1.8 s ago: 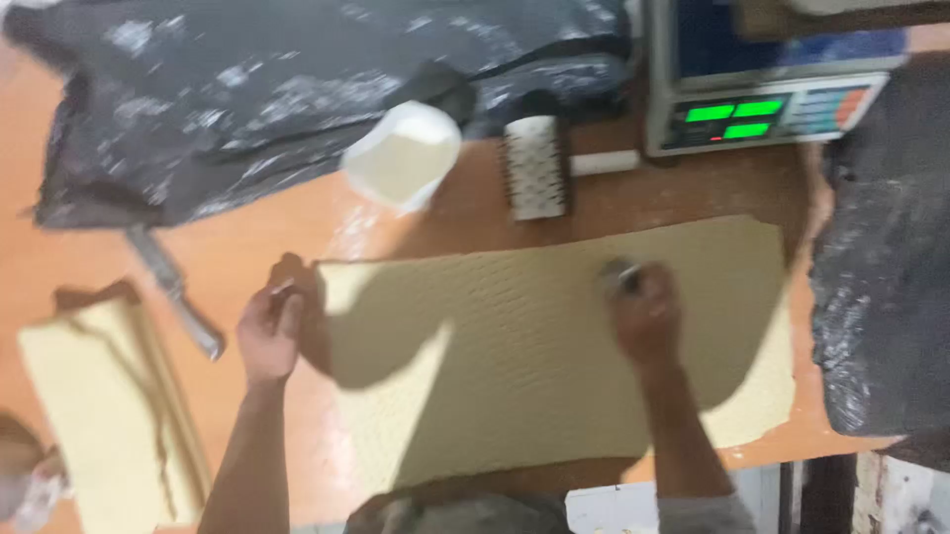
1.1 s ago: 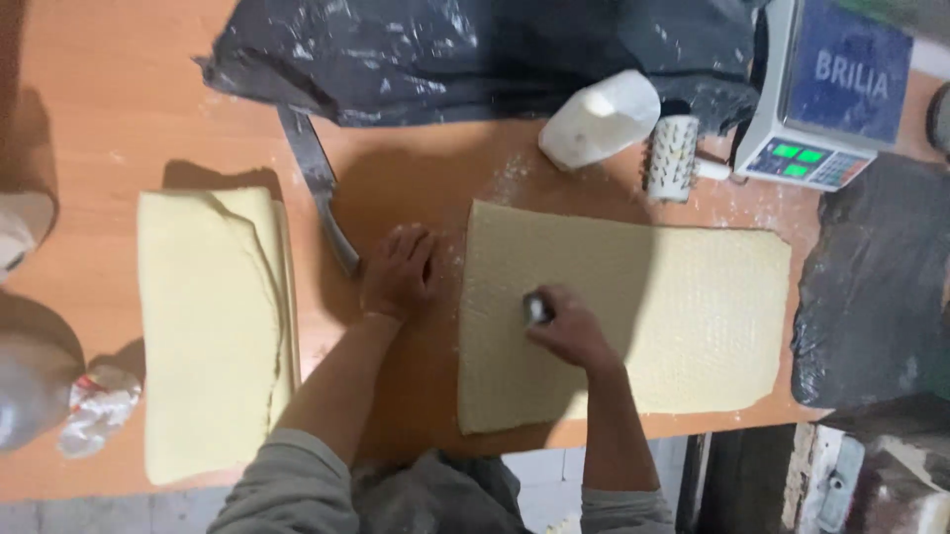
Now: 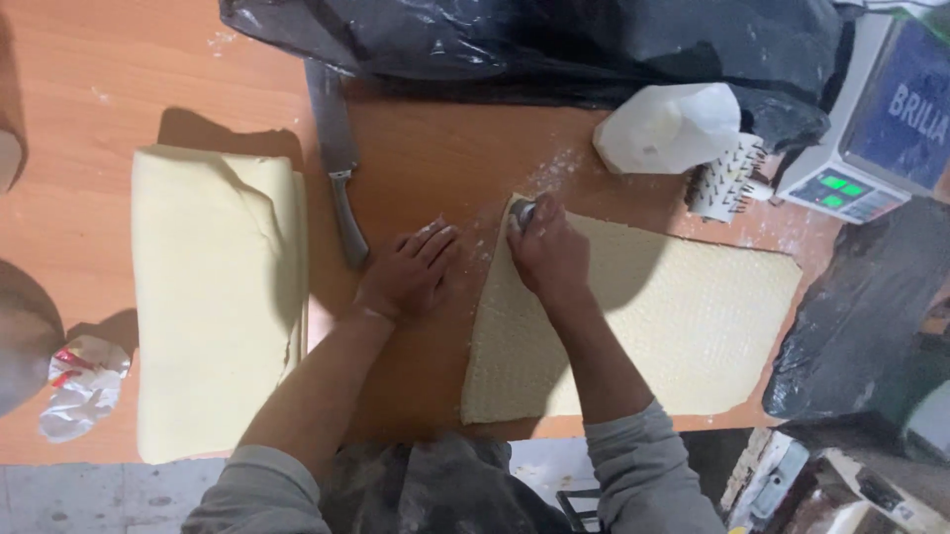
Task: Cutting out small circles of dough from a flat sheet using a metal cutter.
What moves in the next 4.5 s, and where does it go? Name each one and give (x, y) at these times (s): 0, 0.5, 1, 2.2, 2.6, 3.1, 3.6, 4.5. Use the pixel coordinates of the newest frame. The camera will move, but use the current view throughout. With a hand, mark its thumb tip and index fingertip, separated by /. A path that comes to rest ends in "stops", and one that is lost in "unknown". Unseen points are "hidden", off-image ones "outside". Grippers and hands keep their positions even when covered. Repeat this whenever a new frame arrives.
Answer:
small round metal cutter: (521, 214) (548, 203) (518, 243) (549, 282) (504, 287) (529, 265) (496, 320) (499, 334)
left hand: (446, 278)/(454, 239) (444, 277)/(451, 237) (444, 276)/(451, 239) (449, 268)/(456, 238) (449, 273)/(458, 241) (443, 273)/(454, 241) (446, 275)/(453, 245) (431, 369)/(439, 335)
right hand: (512, 223)/(545, 198) (546, 200)/(534, 186) (505, 248)/(542, 230) (533, 293)/(541, 270) (487, 294)/(522, 285) (524, 264)/(550, 255) (483, 323)/(513, 315) (487, 344)/(517, 338)

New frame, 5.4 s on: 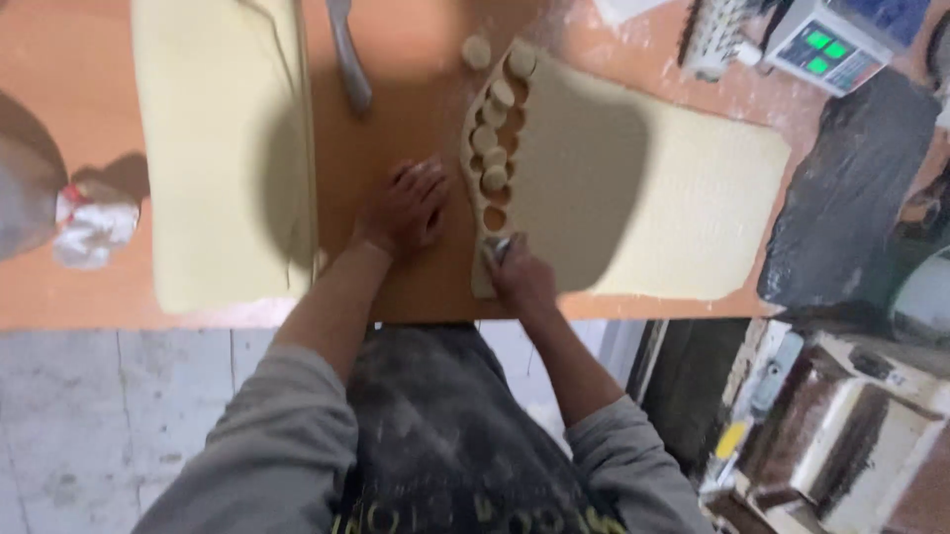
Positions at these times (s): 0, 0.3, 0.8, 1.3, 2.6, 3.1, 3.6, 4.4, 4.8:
small round metal cutter: (497, 248) (500, 251) (490, 269) (519, 307) (554, 83) (552, 116) (573, 120) (537, 170) (563, 169)
left hand: (441, 220)/(448, 189) (445, 231)/(451, 201) (435, 250)/(441, 224) (436, 252)/(443, 228) (427, 206)/(422, 170) (422, 199)/(417, 166) (421, 201)/(417, 172) stops
right hand: (489, 247)/(517, 240) (489, 267)/(522, 251) (476, 283)/(493, 267) (511, 298)/(529, 303) (542, 77)/(580, 48) (540, 111)/(574, 107) (577, 108)/(574, 121) (520, 171)/(554, 163) (564, 154)/(570, 165)

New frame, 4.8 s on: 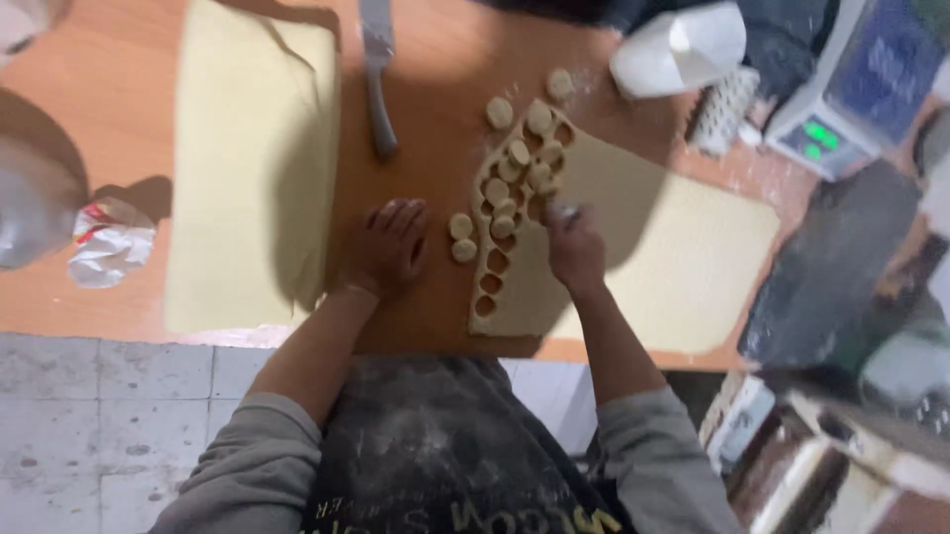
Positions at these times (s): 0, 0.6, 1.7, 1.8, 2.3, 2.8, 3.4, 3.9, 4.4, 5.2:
small round metal cutter: (563, 214) (556, 240) (524, 271) (544, 277) (511, 301) (509, 319) (586, 264) (588, 149) (598, 171) (572, 198)
right hand: (565, 202)/(569, 210) (560, 233)/(549, 234) (519, 274)/(541, 272) (543, 270)/(544, 272) (506, 293)/(534, 292) (494, 326)/(522, 318) (590, 257)/(594, 266) (577, 143)/(611, 133) (598, 158)/(608, 161) (564, 201)/(591, 191)

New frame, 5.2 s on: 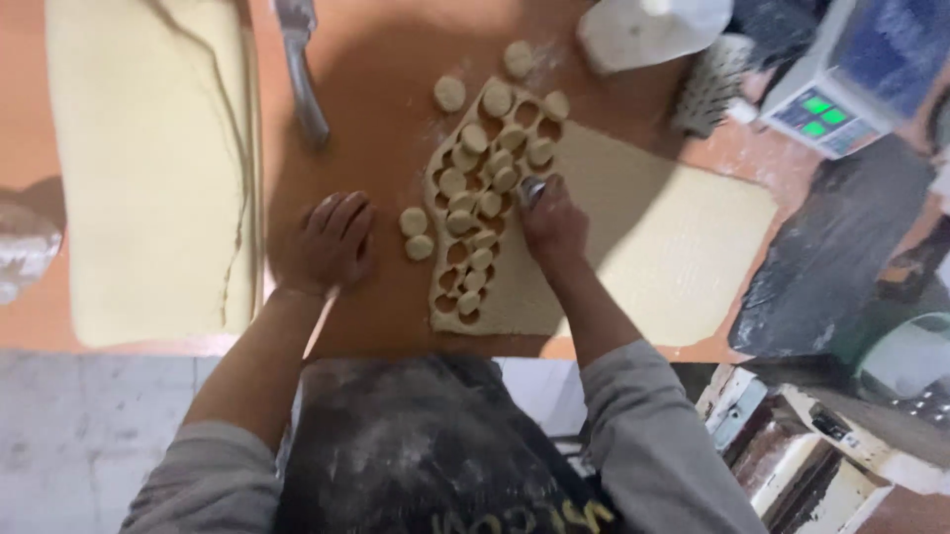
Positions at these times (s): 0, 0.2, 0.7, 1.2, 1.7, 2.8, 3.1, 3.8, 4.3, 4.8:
small round metal cutter: (531, 191) (535, 182) (525, 214) (523, 245) (545, 249) (517, 279) (506, 312) (502, 322) (570, 286) (584, 142)
left hand: (366, 234)/(371, 208) (370, 237)/(370, 212) (368, 239)/(371, 213) (364, 239)/(367, 213) (366, 242)/(369, 215) (372, 237)/(377, 212) (370, 238)/(375, 213) (370, 243)/(375, 217) (382, 236)/(385, 204) (404, 193)/(396, 148)
right hand: (521, 195)/(553, 184) (529, 189)/(562, 176) (509, 219)/(541, 210) (513, 238)/(540, 237) (543, 254)/(549, 254) (525, 279)/(533, 271) (499, 306)/(522, 296) (488, 322)/(522, 319) (574, 284)/(569, 285) (567, 137)/(612, 121)

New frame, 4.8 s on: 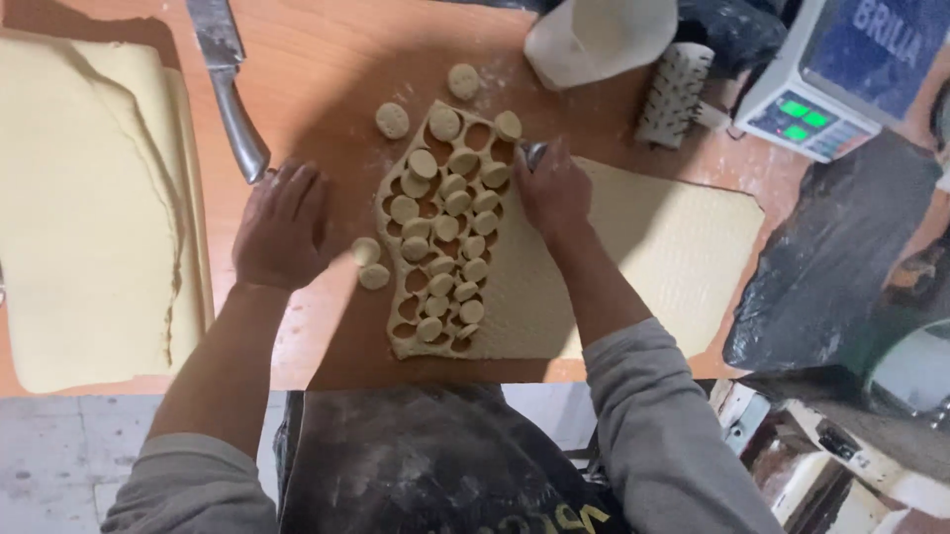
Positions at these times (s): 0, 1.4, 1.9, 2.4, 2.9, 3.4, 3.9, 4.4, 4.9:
small round metal cutter: (534, 156) (520, 198) (508, 229) (510, 257) (517, 275) (529, 300) (523, 307) (501, 312) (488, 333)
right hand: (514, 153)/(564, 132) (504, 209)/(542, 196) (491, 235)/(531, 217) (494, 253)/(530, 242) (504, 278)/(528, 269) (515, 301)/(524, 280) (515, 306)/(511, 300) (498, 314)/(516, 310) (477, 338)/(509, 328)

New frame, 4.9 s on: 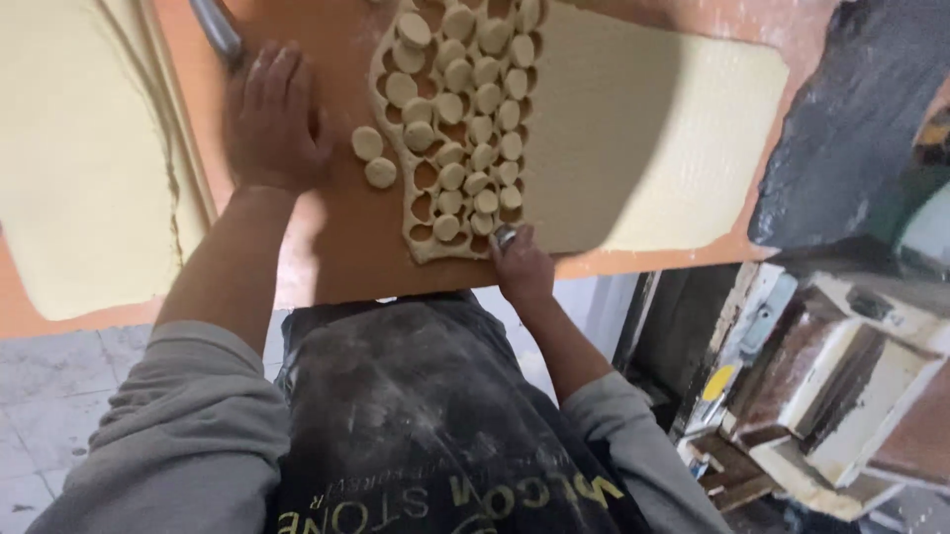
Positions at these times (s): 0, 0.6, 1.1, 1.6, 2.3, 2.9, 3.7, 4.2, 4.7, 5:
small round metal cutter: (503, 237) (594, 41) (567, 18) (556, 41) (550, 81) (542, 110) (553, 159) (572, 178) (537, 191) (547, 232)
left hand: (316, 111)/(304, 64) (329, 106)/(309, 53) (333, 99)/(309, 51) (327, 102)/(302, 49) (335, 111)/(301, 50) (311, 90)/(296, 50) (321, 118)/(296, 58) (313, 112)/(295, 59) (322, 115)/(299, 63) (329, 112)/(299, 62)
right hand: (493, 242)/(525, 230) (581, 43)/(604, 51) (579, 3)/(582, 11) (542, 47)/(579, 31) (557, 66)/(585, 57) (546, 102)/(567, 99) (546, 170)/(560, 169) (571, 163)/(565, 165) (544, 190)/(573, 181) (534, 218)/(564, 216)

